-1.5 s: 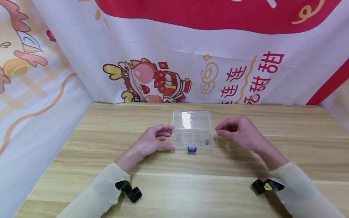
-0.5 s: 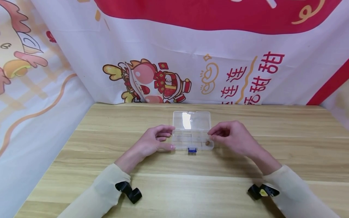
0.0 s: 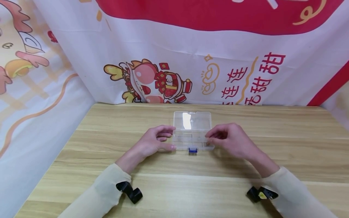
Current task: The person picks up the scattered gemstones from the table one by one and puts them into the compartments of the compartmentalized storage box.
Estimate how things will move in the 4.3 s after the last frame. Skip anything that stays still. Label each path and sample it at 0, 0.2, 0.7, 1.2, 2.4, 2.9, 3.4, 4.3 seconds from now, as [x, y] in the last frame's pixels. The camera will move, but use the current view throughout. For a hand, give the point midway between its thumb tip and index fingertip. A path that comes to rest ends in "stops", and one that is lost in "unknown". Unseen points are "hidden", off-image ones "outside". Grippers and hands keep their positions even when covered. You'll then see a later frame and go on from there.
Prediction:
small clear gemstone: [206, 138] [204, 139] [201, 142] [200, 143] hidden hidden hidden hidden
right hand: [205, 139] [204, 140] [200, 143] [199, 144] [202, 143] [210, 134] [225, 138] [232, 142]

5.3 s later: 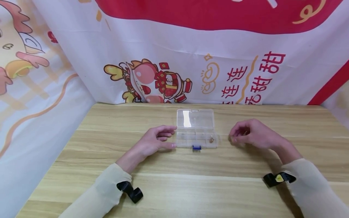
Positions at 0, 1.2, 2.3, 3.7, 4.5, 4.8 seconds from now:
small pale yellow gemstone: [230, 138] [215, 132] [201, 134] [194, 137] stops
right hand: [228, 139] [213, 133] [200, 136] [193, 137] stops

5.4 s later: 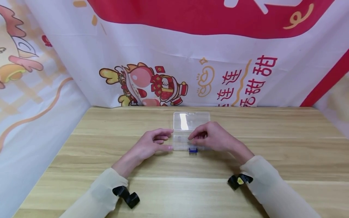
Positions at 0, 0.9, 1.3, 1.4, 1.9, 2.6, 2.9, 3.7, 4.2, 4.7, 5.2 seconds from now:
small translucent gemstone: hidden hidden [239, 146] [239, 146] [239, 146] [239, 146] [238, 145] [224, 137] [218, 132] [211, 132] [203, 132]
right hand: [188, 141] [197, 137] [208, 133] [211, 133] [223, 136] [234, 145] [233, 146] [221, 137] [215, 133] [208, 133] [200, 132]

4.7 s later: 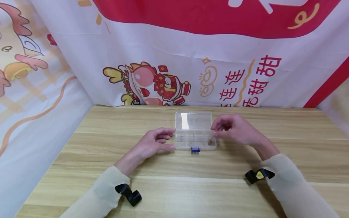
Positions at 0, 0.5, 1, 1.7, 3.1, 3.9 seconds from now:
small translucent gemstone: [213, 131] [206, 131] [199, 131] [193, 135] [181, 142] [181, 142]
right hand: [210, 133] [203, 132] [197, 132] [191, 136] [178, 143] [180, 143]

